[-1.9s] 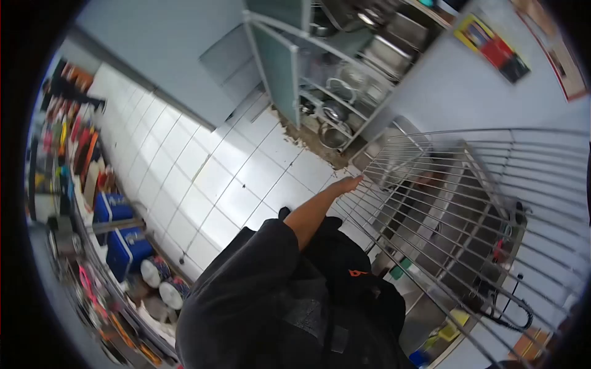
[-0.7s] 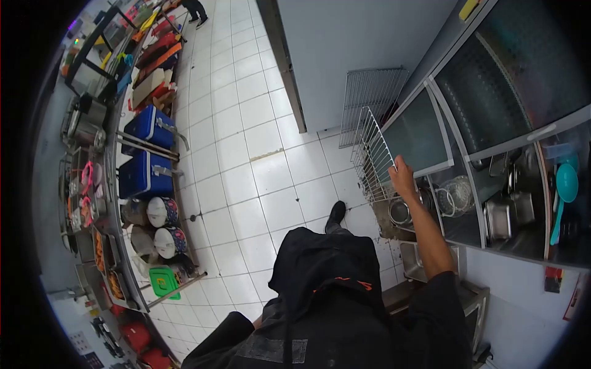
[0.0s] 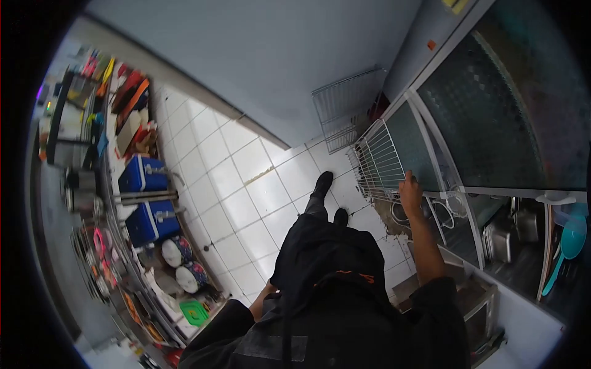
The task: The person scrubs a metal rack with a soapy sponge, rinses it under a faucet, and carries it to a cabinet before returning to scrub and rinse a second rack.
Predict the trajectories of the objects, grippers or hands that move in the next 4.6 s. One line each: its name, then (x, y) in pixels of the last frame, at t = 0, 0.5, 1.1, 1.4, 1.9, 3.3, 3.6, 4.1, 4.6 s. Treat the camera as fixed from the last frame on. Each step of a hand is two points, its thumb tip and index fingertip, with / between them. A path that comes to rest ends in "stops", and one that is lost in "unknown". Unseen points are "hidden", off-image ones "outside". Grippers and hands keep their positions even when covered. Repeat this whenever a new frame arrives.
flat metal wire rack: (380, 163) (384, 165) (383, 175) (383, 175) (383, 175) (383, 175) (383, 175) (383, 175) hidden
metal wire rack with crossbars: (347, 107) (347, 107) (356, 102) (356, 108) (353, 117) outside outside outside (397, 366)
left hand: (281, 272)/(285, 276) (311, 126)/(309, 126) (345, 99)/(339, 80) (344, 95)/(341, 86) (349, 100)/(342, 103) unknown
right hand: (403, 182)/(409, 175) (383, 184)/(395, 173) (371, 188)/(379, 183) (373, 206)/(381, 203) (367, 221)/(371, 222) (355, 293)/(348, 277) (382, 368)/(392, 362) outside outside

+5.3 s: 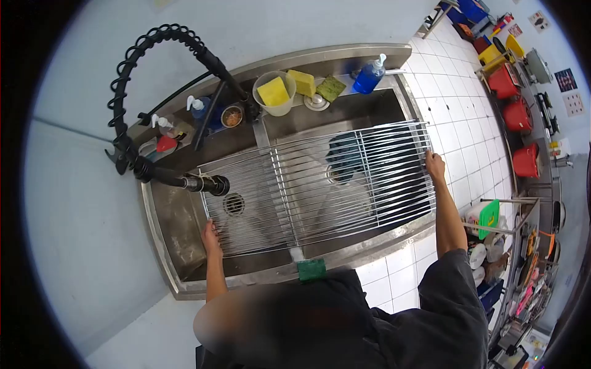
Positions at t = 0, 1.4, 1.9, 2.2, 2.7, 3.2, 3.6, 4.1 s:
metal wire rack with crossbars: (314, 189) (308, 187) (300, 190) stops
black spring faucet sprayer: (205, 184) (205, 184) (182, 179) (191, 193) (226, 175) (244, 193) (248, 173) (309, 153)
left hand: (210, 219)/(213, 228) (211, 221)/(211, 222) (206, 203)/(202, 198) (216, 207)/(199, 197) (265, 221)/(253, 201) (271, 221)/(260, 199) (259, 216)/(239, 200) (245, 216)/(232, 201)
right hand: (427, 148)/(430, 159) (260, 131)/(261, 118) (178, 194)/(185, 179) (191, 209)/(197, 194) (226, 193)/(234, 176) (246, 206)/(251, 186) (255, 195)/(260, 176) (308, 170)/(310, 152)

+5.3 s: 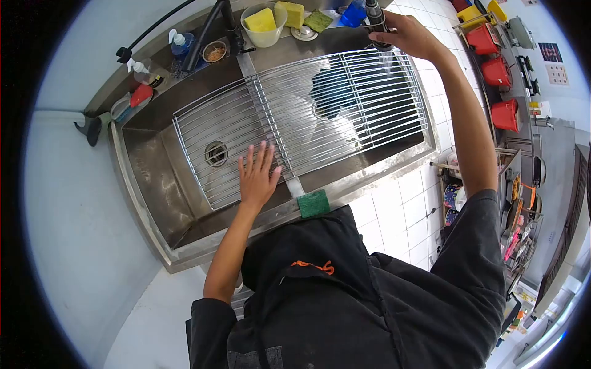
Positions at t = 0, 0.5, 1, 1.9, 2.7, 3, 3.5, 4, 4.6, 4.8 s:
black spring faucet sprayer: (378, 26) (372, 64) (277, 85) (264, 77) (291, 67) stops
yellow sponge: (260, 20) (260, 20) (260, 20) (260, 20) (260, 20) (260, 20) (262, 2) (245, 67) (368, 75) (359, 23)
left hand: (279, 168)/(271, 146) (234, 179)/(217, 164) (279, 170)/(267, 149) (197, 138)/(178, 136) (171, 60)/(173, 61) (215, 121)/(220, 121) (240, 147)/(246, 142) (230, 64)/(240, 62) (358, 67)/(358, 69) (348, 17)/(348, 20)
right hand: (372, 36)/(373, 25) (365, 71)/(371, 61) (268, 96)/(279, 89) (263, 98)/(239, 70) (246, 45)/(242, 49) (265, 21)/(263, 21) outside (273, 47)/(274, 48) outside outside

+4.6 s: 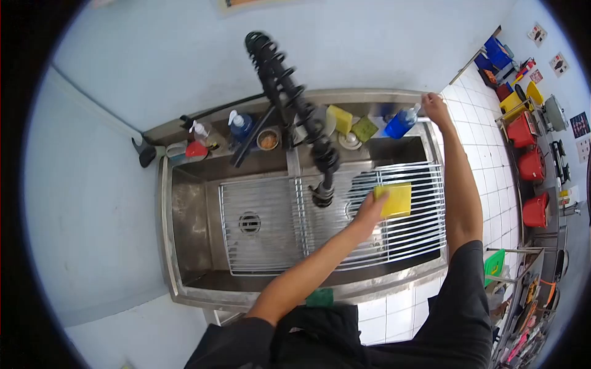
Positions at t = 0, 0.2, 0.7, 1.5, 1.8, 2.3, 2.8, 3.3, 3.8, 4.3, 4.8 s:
yellow sponge: (393, 199) (398, 143) (400, 126) (392, 142) (349, 223) (310, 204) (333, 204) (317, 220) (301, 228) (345, 211) (374, 219)
left hand: (385, 193)/(387, 192) (389, 136)/(389, 136) (391, 123)/(395, 124) (384, 138)/(388, 140) (339, 222)/(346, 218) (300, 205)/(306, 200) (317, 204)/(327, 198) (309, 210)/(302, 207) (290, 248)/(282, 230) (284, 245)/(273, 227) (289, 243)/(270, 225)
right hand: (422, 93)/(425, 99) (412, 87)/(413, 97) (413, 93)/(408, 99) (424, 84)/(422, 92) (344, 135)/(341, 131) (298, 152)/(297, 149) (292, 149)/(296, 147) (330, 199)/(309, 201) (302, 236)/(300, 222) (348, 225)/(345, 210) (373, 240)/(366, 220)

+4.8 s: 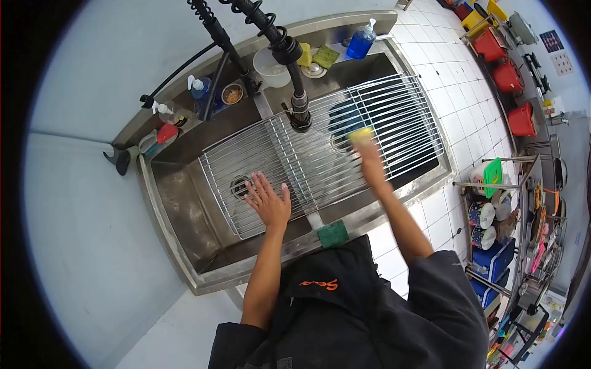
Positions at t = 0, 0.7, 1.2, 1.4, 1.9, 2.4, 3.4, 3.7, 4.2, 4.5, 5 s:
metal wire rack with crossbars: (316, 157) (316, 157) (316, 157) (316, 157) (316, 158) (322, 156) (326, 155) (330, 154) (327, 158) (321, 157) (321, 157)
yellow sponge: (360, 137) (414, 134) (408, 135) (375, 145) (336, 163) (288, 202) (203, 179) (260, 149) (262, 129) (223, 143) (362, 102)
left hand: (283, 186)/(259, 173) (246, 190)/(224, 192) (220, 193)/(228, 200) (219, 193)/(229, 199) (222, 197)/(232, 201) (222, 197)/(232, 197) (226, 198)/(222, 199) (227, 198)/(221, 201) (225, 196)/(224, 202) (258, 191)/(239, 179) (267, 184)/(247, 172)
right hand: (366, 158)/(353, 139) (414, 151)/(408, 135) (400, 148)/(400, 134) (367, 161)/(368, 145) (338, 186)/(327, 170) (305, 217)/(289, 214) (214, 191)/(206, 183) (270, 160)/(261, 153) (263, 138)/(260, 134) (223, 160)/(219, 150) (369, 105)/(369, 98)

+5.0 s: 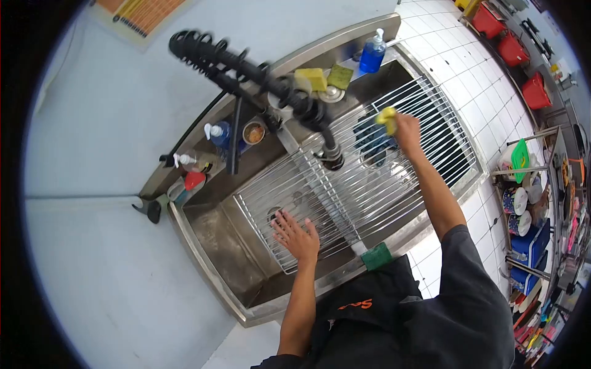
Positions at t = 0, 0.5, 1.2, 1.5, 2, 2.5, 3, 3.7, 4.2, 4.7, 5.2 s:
yellow sponge: (387, 120) (413, 104) (422, 111) (435, 111) (408, 126) (423, 120) (438, 120) (462, 155) (438, 149) (442, 186) (449, 183)
left hand: (307, 221)/(284, 211) (308, 219)/(285, 211) (308, 218)/(285, 212) (308, 220)/(285, 213) (308, 218)/(286, 211) (307, 219)/(284, 212) (308, 219)/(283, 212) (308, 219)/(286, 213) (307, 221)/(285, 215) (363, 245)/(354, 232) (367, 241)/(363, 221)
right hand: (394, 122)/(394, 115) (418, 110)/(421, 106) (426, 121)/(425, 113) (440, 121)/(440, 117) (415, 138)/(413, 130) (428, 132)/(427, 124) (443, 134)/(443, 126) (463, 166)/(464, 159) (437, 159)/(442, 152) (445, 183)/(441, 182) (456, 181)/(448, 176)

